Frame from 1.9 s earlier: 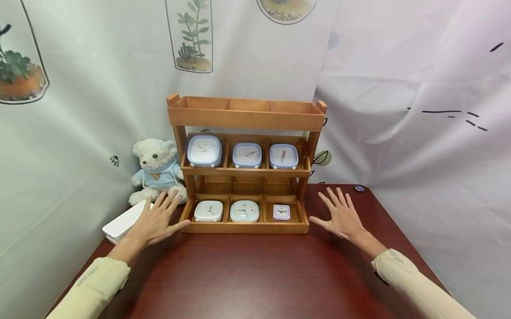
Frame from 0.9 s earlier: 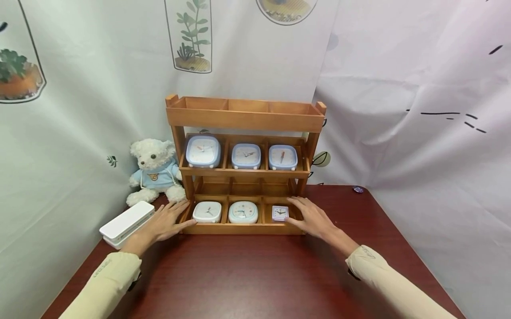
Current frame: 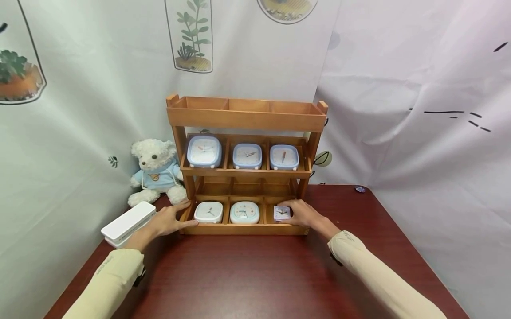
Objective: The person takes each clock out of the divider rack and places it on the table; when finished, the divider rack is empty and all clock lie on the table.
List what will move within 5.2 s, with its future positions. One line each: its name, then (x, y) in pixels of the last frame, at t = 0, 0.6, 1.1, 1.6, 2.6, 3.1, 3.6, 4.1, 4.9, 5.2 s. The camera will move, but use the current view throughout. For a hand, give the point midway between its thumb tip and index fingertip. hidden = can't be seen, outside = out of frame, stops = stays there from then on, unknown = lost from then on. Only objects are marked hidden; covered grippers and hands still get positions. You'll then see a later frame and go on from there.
small lilac square clock: (282, 213) (281, 209) (297, 205) (318, 204) (312, 200) stops
right hand: (276, 216) (274, 213) (291, 208) (314, 208) (309, 202) (310, 200) (305, 203) (287, 204) (249, 207) (241, 210)

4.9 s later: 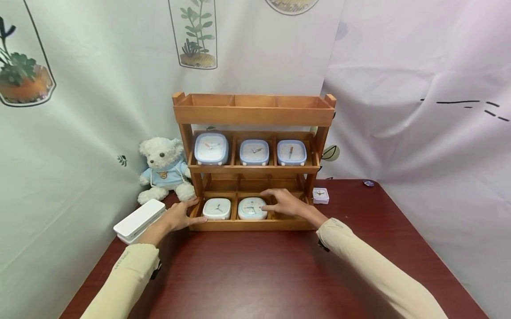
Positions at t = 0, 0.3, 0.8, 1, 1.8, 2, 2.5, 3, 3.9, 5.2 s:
white oval clock: (252, 208) (252, 208) (251, 209) (251, 209) (252, 208) (251, 208) (257, 203) (278, 203) (333, 206) (344, 213)
right hand: (257, 203) (249, 206) (247, 207) (247, 210) (249, 205) (249, 204) (256, 197) (278, 195) (335, 200) (348, 206)

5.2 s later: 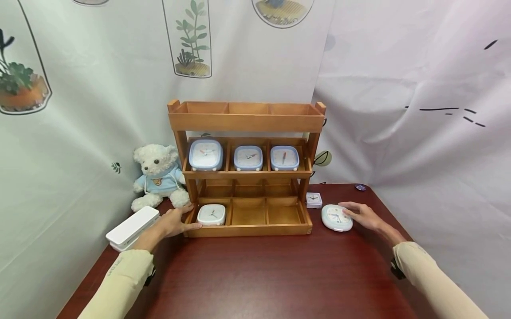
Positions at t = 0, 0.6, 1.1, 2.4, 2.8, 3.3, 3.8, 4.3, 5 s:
white oval clock: (337, 217) (337, 219) (340, 213) (333, 202) stops
right hand: (341, 210) (336, 218) (338, 215) (330, 200) (313, 201) (286, 205) (261, 207) (236, 204) (210, 214)

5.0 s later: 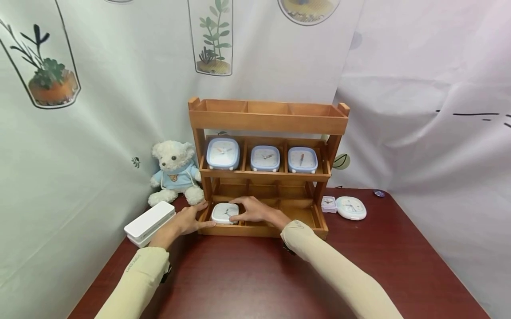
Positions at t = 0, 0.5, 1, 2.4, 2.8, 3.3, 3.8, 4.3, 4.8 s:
white rounded square clock: (225, 213) (224, 212) (227, 209) (316, 211) (338, 213) (344, 220) (342, 225) (339, 223) (338, 220)
right hand: (224, 213) (218, 216) (220, 210) (314, 216) (337, 216) (343, 221) (341, 227) (338, 224) (337, 221)

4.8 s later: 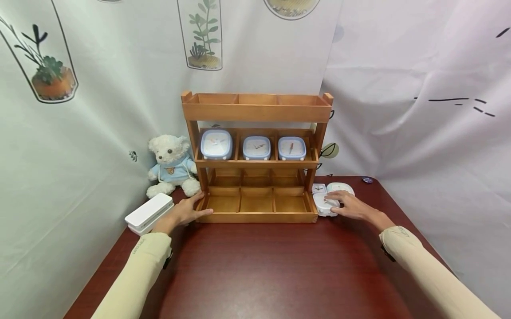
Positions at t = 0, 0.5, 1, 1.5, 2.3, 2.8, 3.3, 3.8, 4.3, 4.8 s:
blue rounded square clock: (292, 148) (292, 148) (292, 148) (292, 148) (292, 148) (292, 147) (292, 147) (293, 147) (296, 147) (317, 163)
right hand: (326, 205) (325, 199) (320, 185) (305, 153) (284, 142) (284, 142) (290, 140) (293, 140) (299, 140) (321, 154)

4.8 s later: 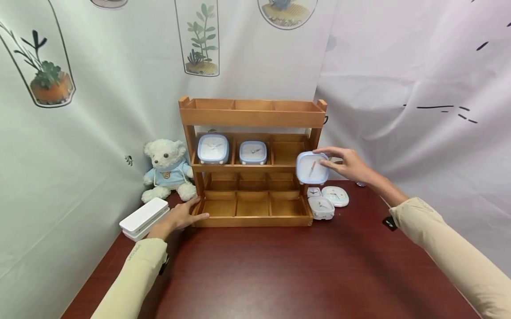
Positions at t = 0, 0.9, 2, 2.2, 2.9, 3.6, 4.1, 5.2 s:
blue rounded square clock: (312, 167) (351, 202) (349, 217) (349, 217) (349, 216) (347, 210) stops
right hand: (316, 159) (353, 191) (352, 207) (350, 214) (351, 220) (349, 211) (344, 203) (306, 177)

